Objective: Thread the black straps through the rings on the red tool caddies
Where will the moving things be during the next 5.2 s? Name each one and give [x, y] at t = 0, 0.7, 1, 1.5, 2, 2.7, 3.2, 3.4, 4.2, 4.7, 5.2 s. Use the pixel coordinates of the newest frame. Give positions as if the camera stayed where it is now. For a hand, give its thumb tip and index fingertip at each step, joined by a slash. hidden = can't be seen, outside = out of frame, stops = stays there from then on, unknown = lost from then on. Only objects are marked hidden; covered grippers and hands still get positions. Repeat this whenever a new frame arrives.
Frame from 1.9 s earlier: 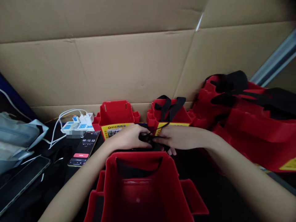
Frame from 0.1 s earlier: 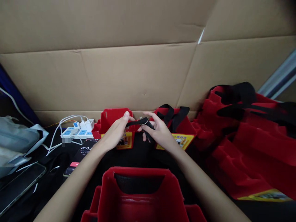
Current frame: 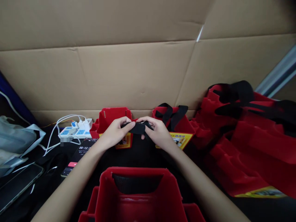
black strap with metal rings: [139, 128] [139, 129] [137, 131] [136, 131] [141, 127] [139, 135] [137, 135] [135, 130] [139, 137] [133, 136] [139, 134]
left hand: [136, 120]/[133, 128] [141, 125]/[144, 127] [138, 125]/[134, 130] [140, 128]/[129, 127] [143, 132]/[138, 127] [138, 133]/[137, 133] [140, 135]/[129, 134] [135, 131]/[126, 131] [140, 142]/[132, 140] [135, 141]/[133, 137] [138, 146]/[146, 129]
right hand: [141, 125]/[137, 119] [141, 120]/[138, 118] [142, 122]/[136, 123] [136, 132]/[139, 125] [143, 124]/[147, 124] [139, 135]/[138, 133] [139, 131]/[136, 133] [144, 131]/[141, 130] [143, 136]/[143, 136] [138, 135]/[142, 132] [139, 131]/[134, 124]

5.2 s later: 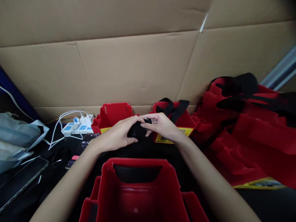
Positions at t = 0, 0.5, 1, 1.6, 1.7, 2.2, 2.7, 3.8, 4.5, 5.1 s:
black strap with metal rings: [140, 128] [141, 128] [144, 127] [144, 129] [145, 129] [142, 127] [137, 127] [139, 127] [132, 113] [126, 181]
left hand: [138, 139]/[146, 123] [134, 128]/[137, 124] [143, 128]/[137, 128] [143, 132]/[142, 126] [144, 131]/[141, 128] [137, 126]/[128, 124] [134, 125]/[133, 126] [133, 127]/[130, 129] [106, 96]/[109, 102] [86, 214]/[98, 213]
right hand: [140, 125]/[134, 118] [142, 125]/[142, 121] [147, 127]/[147, 124] [143, 128]/[145, 124] [142, 127]/[146, 123] [146, 130]/[142, 122] [140, 132]/[139, 123] [143, 126]/[138, 119] [160, 108]/[143, 106] [193, 213]/[176, 215]

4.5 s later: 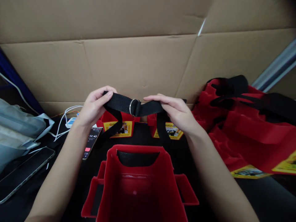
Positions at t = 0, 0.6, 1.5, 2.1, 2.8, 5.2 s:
red tool caddy: [139, 184] [139, 184] [138, 186] [141, 187] [145, 178] [140, 172]
black strap with metal rings: [135, 107] [130, 160] [138, 162] [144, 156] [146, 150] [178, 123]
left hand: [114, 91]/[116, 96] [99, 182]/[109, 180] [135, 141]/[117, 139] [136, 146]/[130, 150] [132, 139]/[130, 139] [120, 206]/[132, 197]
right hand: [160, 102]/[145, 101] [183, 182]/[169, 182] [149, 193]/[162, 200] [154, 144]/[164, 152] [156, 119]/[159, 120] [163, 191]/[165, 195]

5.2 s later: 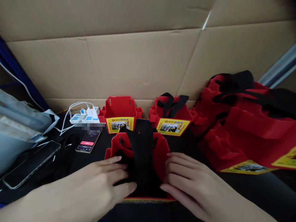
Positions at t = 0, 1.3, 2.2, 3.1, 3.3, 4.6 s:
red tool caddy: [141, 165] [186, 134] [176, 143] stops
red tool caddy: [120, 114] [120, 114] [120, 114] [120, 114] [120, 116] [126, 168]
black strap with metal rings: [68, 147] [68, 147] [68, 147] [68, 147] [68, 147] [55, 113]
left hand: [122, 192]/[133, 185] [159, 144]/[161, 130] [127, 158]/[134, 149] [125, 146]/[130, 137] [123, 124]/[122, 117] [48, 100]/[53, 99]
right hand: [163, 181]/[164, 185] [192, 153]/[191, 138] [138, 155]/[133, 144] [139, 157]/[132, 149] [140, 157]/[132, 148] [162, 175]/[153, 175]

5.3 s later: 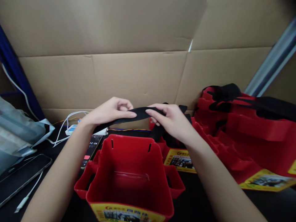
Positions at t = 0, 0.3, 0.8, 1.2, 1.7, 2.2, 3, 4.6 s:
red tool caddy: [129, 179] [129, 179] [129, 179] [129, 179] [129, 179] [124, 176] [118, 176] [127, 176]
black strap with metal rings: [140, 113] [138, 104] [128, 119] [134, 120] [135, 125] [155, 135] [141, 145] [110, 141]
left hand: [136, 115]/[130, 117] [101, 120]/[90, 123] [108, 108]/[102, 114] [132, 122]/[125, 126] [133, 124]/[127, 129] [123, 143]/[129, 146] [120, 141]/[128, 145] [60, 137]/[54, 145]
right hand: [145, 109]/[148, 117] [180, 90]/[181, 96] [158, 108]/[159, 104] [139, 120]/[136, 118] [137, 126]/[133, 111] [151, 133]/[146, 135] [144, 140]/[141, 145] [146, 142]/[160, 144]

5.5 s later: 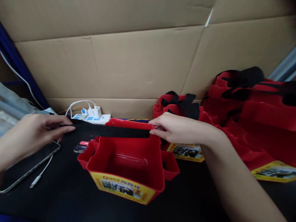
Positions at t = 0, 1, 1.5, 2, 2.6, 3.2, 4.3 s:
black strap with metal rings: [113, 131] [113, 132] [59, 117] [80, 139] [118, 167] [120, 167] [129, 115]
right hand: [149, 131]/[161, 136] [149, 131]/[152, 137] [137, 125]/[127, 114] [118, 114]/[117, 118] [120, 123]/[118, 121] [120, 121]/[113, 126] [134, 107]/[128, 107]

